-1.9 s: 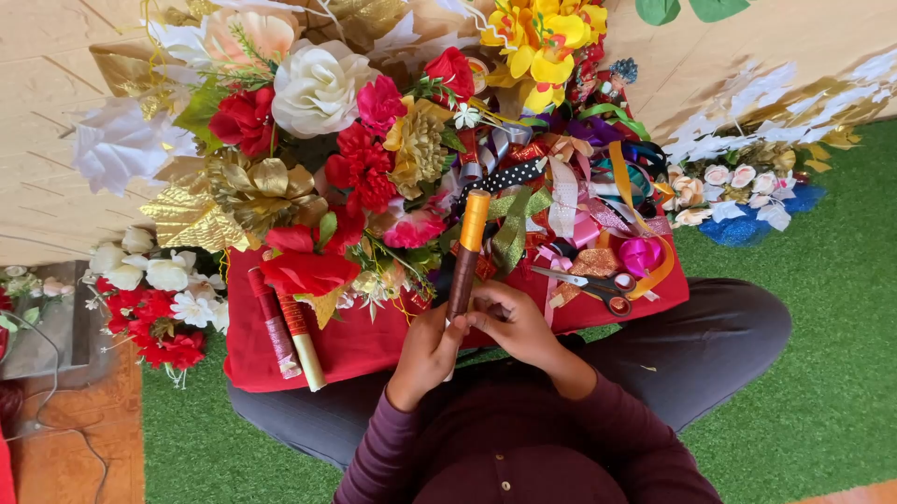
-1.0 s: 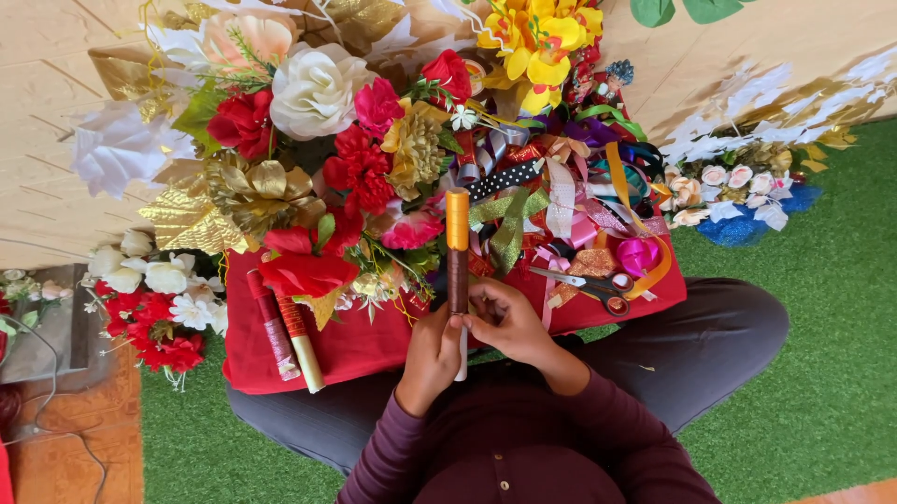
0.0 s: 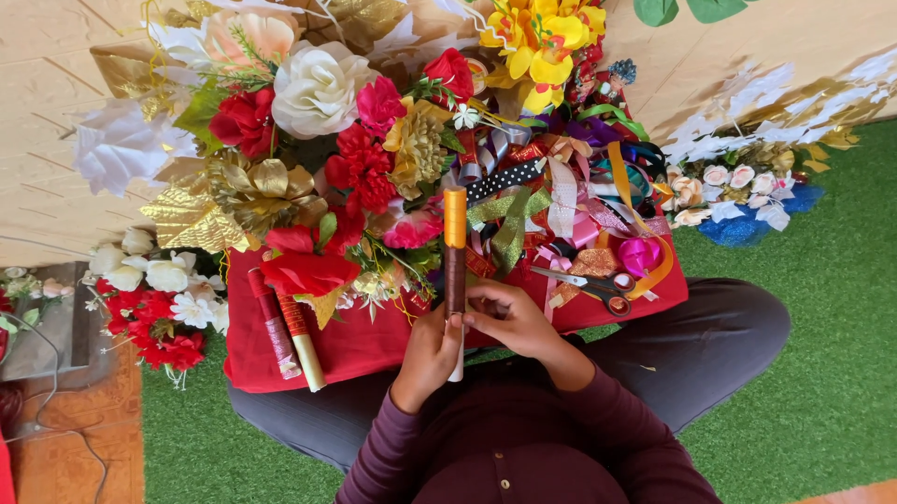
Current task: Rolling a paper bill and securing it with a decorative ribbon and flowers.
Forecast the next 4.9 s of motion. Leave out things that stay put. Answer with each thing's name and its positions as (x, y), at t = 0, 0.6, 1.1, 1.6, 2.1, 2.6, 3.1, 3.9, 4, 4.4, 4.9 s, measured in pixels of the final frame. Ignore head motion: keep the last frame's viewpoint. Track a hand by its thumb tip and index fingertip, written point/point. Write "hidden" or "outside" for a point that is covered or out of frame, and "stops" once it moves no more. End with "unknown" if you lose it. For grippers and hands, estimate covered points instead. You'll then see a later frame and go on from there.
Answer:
paper roll wrapped in brown and orange ribbon: (454, 280) (451, 281) (452, 281) (459, 280) (463, 282) (474, 278) (490, 268) (488, 268) (487, 268) (486, 268) (477, 267)
left hand: (453, 315)/(464, 331) (448, 314)/(463, 335) (454, 316)/(463, 334) (460, 316)/(469, 332) (460, 315)/(470, 334) (480, 332)/(476, 328) (484, 328)/(476, 323) (489, 325)/(484, 326) (483, 325)/(483, 328) (486, 326)/(479, 327) (480, 322)/(479, 330)
right hand: (461, 318)/(453, 299) (460, 315)/(450, 297) (464, 312)/(452, 296) (464, 308)/(453, 295) (469, 312)/(458, 294) (472, 306)/(468, 293) (497, 291)/(485, 280) (479, 307)/(482, 285) (493, 296)/(491, 284) (479, 305)/(481, 287) (481, 307)/(477, 285)

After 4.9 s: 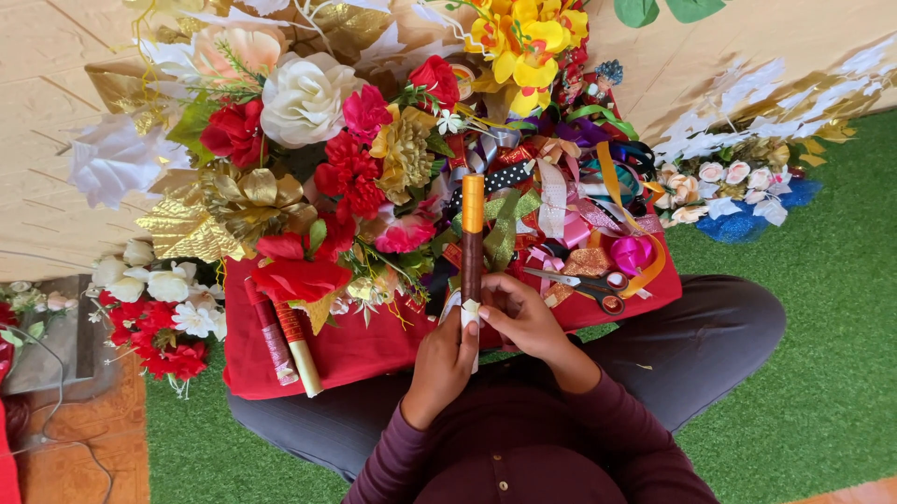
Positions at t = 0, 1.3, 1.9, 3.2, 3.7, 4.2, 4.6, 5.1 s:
paper roll wrapped in brown and orange ribbon: (471, 270) (446, 269) (458, 305) (428, 334) (432, 356) (446, 288) (440, 255) (451, 253)
roll of tape: (451, 307) hidden (429, 337) (356, 334) stops
left hand: (474, 324)/(475, 332) (457, 320)/(464, 325) (460, 358)/(449, 345) (397, 363)/(386, 344) (411, 376)/(392, 360) (446, 330)/(465, 316) (440, 298)/(462, 302) (451, 296)/(466, 299)
right hand: (476, 309)/(472, 288) (550, 274)/(541, 259) (629, 255)/(619, 250) (638, 257)/(629, 256) (634, 258)/(628, 254) (632, 262)/(632, 251) (664, 263)/(659, 251) (607, 347)/(614, 350)

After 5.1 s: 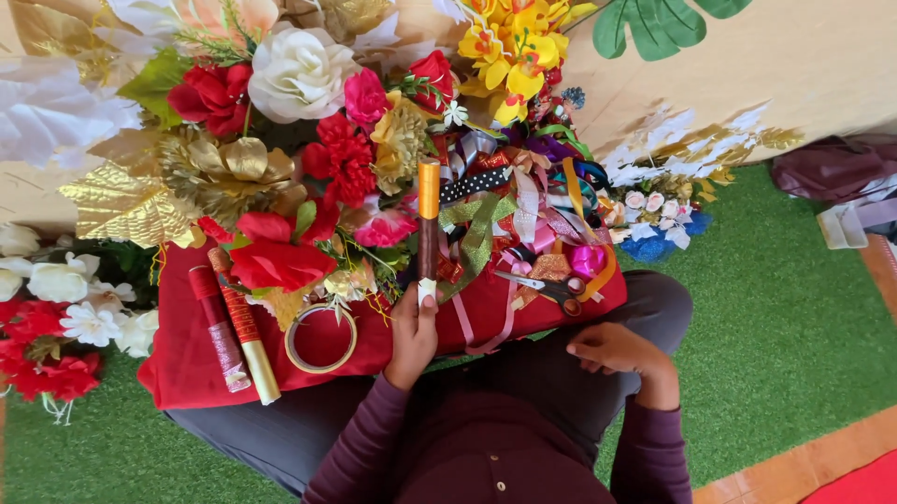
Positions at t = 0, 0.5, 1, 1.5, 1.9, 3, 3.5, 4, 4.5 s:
paper roll wrapped in brown and orange ribbon: (428, 252) (438, 254) (434, 253) (436, 254) (439, 254) (442, 256) stops
right hand: (566, 348)/(569, 352) (584, 314)/(569, 292) (564, 303)/(552, 285) (574, 284)/(569, 267) (589, 279)/(582, 269) (469, 344)/(480, 335) (473, 341)/(481, 339) (466, 347)/(475, 330) (476, 341)/(475, 333)

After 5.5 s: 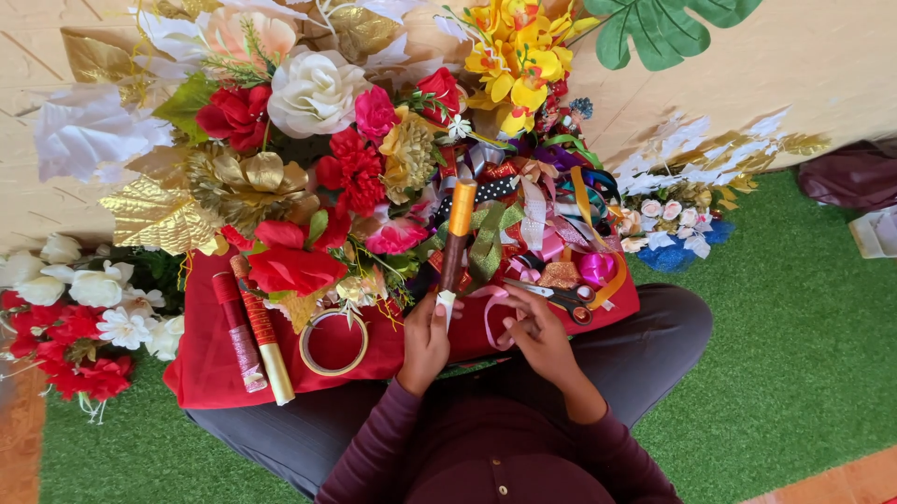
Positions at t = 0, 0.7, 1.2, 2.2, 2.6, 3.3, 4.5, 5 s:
paper roll wrapped in brown and orange ribbon: (453, 260) (454, 261) (460, 262) (462, 262) (465, 266) (462, 249) (496, 273) (491, 275)
orange satin ribbon: (593, 231) (593, 231) (593, 215) (674, 156) (751, 161) (608, 272) (521, 272) (521, 272)
thin pink ribbon: (489, 316) (583, 317) stops
left hand: (434, 302)/(459, 308) (435, 303)/(457, 309) (442, 302)/(459, 309) (447, 307)/(457, 291) (450, 310)/(452, 282) (452, 298)/(479, 280) (474, 323)/(468, 279) (477, 328)/(472, 300)
right hand: (507, 322)/(509, 286) (538, 289)/(536, 272) (593, 226)/(597, 221) (735, 117)/(741, 126) (845, 175)/(862, 158) (641, 223)/(647, 223) (492, 317)/(485, 309) (495, 308)/(478, 300)

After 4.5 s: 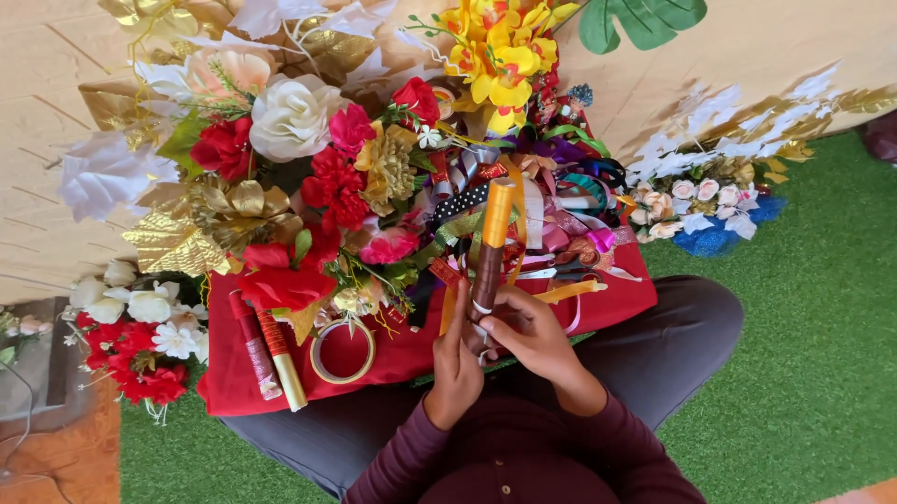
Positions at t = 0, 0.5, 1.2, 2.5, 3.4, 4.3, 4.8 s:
left hand: (469, 327)/(459, 283) (473, 332)/(468, 304) (469, 327)/(458, 297) (473, 325)/(457, 290) (462, 329)/(467, 302) (463, 338)/(486, 319) (468, 324)/(486, 311)
right hand: (482, 321)/(476, 313) (488, 312)/(474, 303) (483, 336)/(490, 334) (496, 343)/(500, 340) (489, 341)/(490, 344) (490, 326)/(492, 331) (491, 332)/(493, 337)

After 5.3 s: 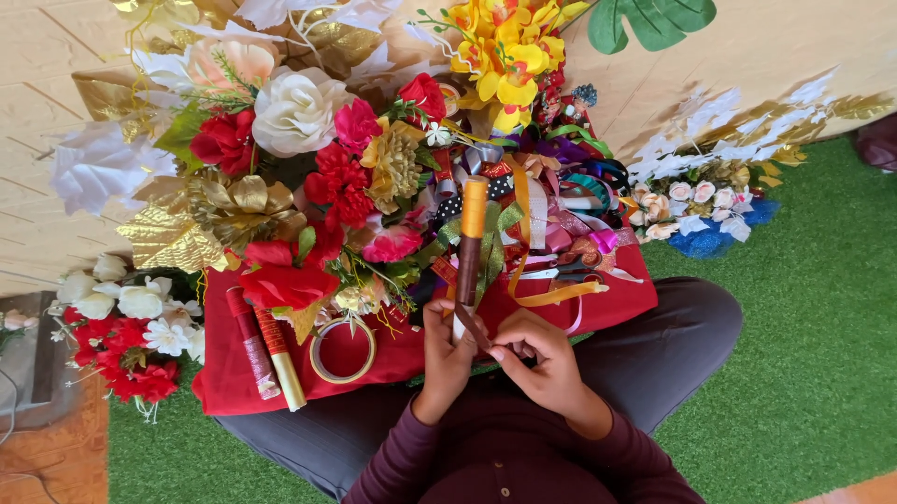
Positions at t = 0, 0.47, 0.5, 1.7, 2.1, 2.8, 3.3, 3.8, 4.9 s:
paper roll wrapped in brown and orange ribbon: (467, 273) (443, 279) (443, 277) (492, 301) (493, 298) (495, 291) (488, 289) stops
left hand: (474, 324)/(455, 308) (470, 326)/(448, 304) (472, 328)/(444, 306) (490, 338)/(464, 320) (484, 342)/(466, 301) (484, 333)/(463, 308) (477, 330)/(468, 297) (476, 331)/(464, 297) (478, 330)/(462, 289)
right hand: (493, 348)/(493, 349) (514, 344)/(513, 347) (518, 343)/(517, 347) (489, 336)/(487, 303) (489, 327)/(492, 328) (480, 351)/(482, 342) (493, 329)/(494, 303) (486, 335)/(483, 319) (495, 331)/(492, 325)

